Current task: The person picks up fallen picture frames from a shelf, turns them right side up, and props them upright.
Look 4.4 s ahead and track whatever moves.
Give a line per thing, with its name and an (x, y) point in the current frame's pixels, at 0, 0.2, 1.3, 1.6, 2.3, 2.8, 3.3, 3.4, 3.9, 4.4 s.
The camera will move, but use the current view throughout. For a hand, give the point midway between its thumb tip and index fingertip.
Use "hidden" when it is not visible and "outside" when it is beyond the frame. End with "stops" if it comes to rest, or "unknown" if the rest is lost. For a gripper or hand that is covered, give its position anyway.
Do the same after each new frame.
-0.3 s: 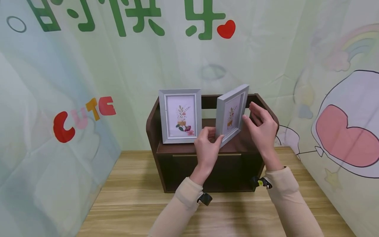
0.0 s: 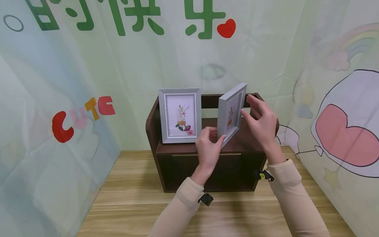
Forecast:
left hand: (214, 133) (215, 133) (220, 135) (221, 136) (222, 136) (218, 137) (219, 138) (219, 138) (214, 136) (205, 135)
right hand: (237, 105) (235, 101) (225, 101) (225, 102) (226, 102) (225, 101) (226, 102) (226, 102) (224, 102) (218, 102)

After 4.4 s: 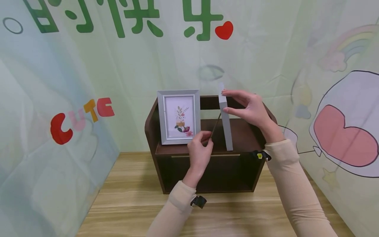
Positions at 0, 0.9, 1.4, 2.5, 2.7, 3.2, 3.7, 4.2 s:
left hand: (204, 136) (198, 135) (197, 135) (212, 127) (214, 126) (214, 126) (208, 124) (204, 120)
right hand: (217, 103) (209, 104) (208, 104) (217, 102) (215, 104) (216, 107) (225, 108) (232, 110)

